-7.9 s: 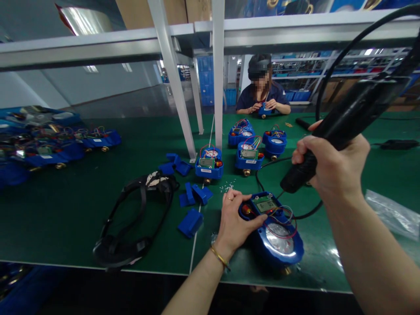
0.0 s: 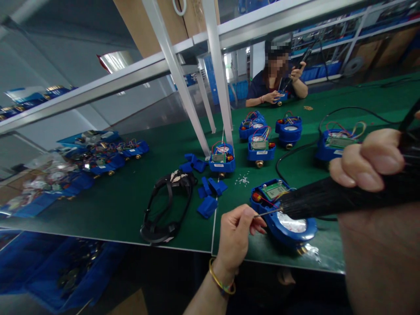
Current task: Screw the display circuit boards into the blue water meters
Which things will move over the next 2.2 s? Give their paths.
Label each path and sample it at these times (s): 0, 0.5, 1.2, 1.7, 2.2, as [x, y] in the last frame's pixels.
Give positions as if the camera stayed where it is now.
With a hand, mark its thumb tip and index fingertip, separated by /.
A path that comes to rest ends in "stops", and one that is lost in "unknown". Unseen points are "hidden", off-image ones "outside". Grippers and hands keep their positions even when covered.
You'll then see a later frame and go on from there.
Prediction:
black electric screwdriver: hidden hidden [303, 109] [280, 122] [287, 133]
left hand: [249, 205]/[265, 223] [276, 206]/[258, 183] [273, 201]/[260, 183] unknown

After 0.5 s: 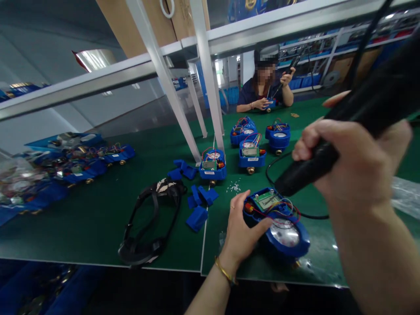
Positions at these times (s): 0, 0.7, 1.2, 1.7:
black electric screwdriver: hidden [296, 122] [272, 135] [280, 147]

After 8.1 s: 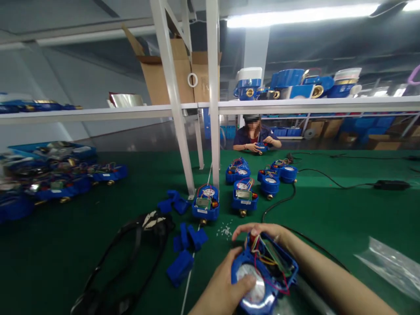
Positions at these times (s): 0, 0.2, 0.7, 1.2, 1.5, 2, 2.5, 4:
blue water meter: [262, 273] [254, 284] [257, 304] [259, 308] [257, 305] outside stops
green display circuit board: [276, 255] [276, 255] [276, 255] [268, 260] [263, 263] [255, 268] [253, 261] [251, 258]
left hand: [252, 275]/[244, 246] [239, 282]/[234, 260] outside/[224, 277] [264, 270]/[260, 261] [249, 250]/[239, 261] [255, 309]/[262, 302] [251, 256]/[255, 249] [208, 295]/[203, 292]
right hand: [245, 238]/[236, 244] [235, 238]/[230, 242] [272, 290]/[272, 261] [276, 297]/[275, 277] [276, 287]/[270, 297] [263, 265]/[263, 261] [259, 273]/[256, 268] [265, 268]/[270, 263]

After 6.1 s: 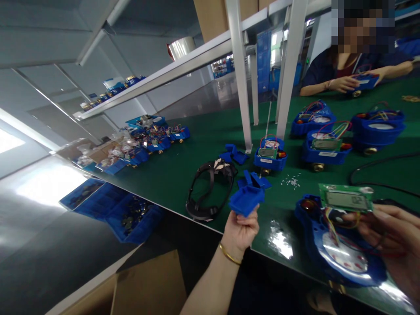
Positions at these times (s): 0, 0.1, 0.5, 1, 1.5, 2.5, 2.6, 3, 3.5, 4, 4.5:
blue plastic display tray: [246, 200] [259, 207] [301, 192] [325, 175] [327, 177] [334, 181] [335, 183] [339, 183] [357, 188] [352, 203] [352, 208]
green display circuit board: [346, 199] [346, 198] [345, 197] [337, 192] [338, 189] [338, 190] [340, 191] [341, 188] [358, 193] [354, 205] [354, 210]
left hand: [247, 201]/[246, 203] [252, 195]/[252, 199] [299, 174]/[299, 173] [302, 159]/[317, 173] [323, 185]/[326, 188] [346, 198]/[337, 187] [342, 198]/[335, 187] [342, 197]/[325, 186] [325, 201]/[320, 184] [315, 212]/[313, 192] [314, 212]/[313, 193]

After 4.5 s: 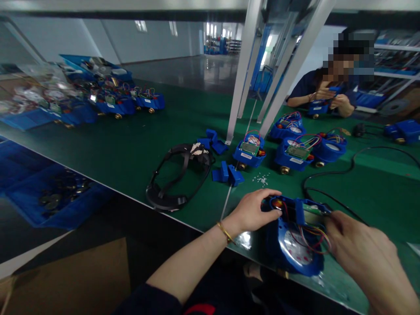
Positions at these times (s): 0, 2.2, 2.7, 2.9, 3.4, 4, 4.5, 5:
blue plastic display tray: [311, 213] [297, 211] stops
green display circuit board: [314, 215] [297, 212] stops
left hand: [282, 214]/[283, 195] [254, 183]/[260, 184] [258, 188]/[260, 188] [258, 193]/[259, 191] [268, 198]/[267, 203] [276, 199]/[271, 206] [279, 199]/[270, 196] [290, 221]/[274, 191]

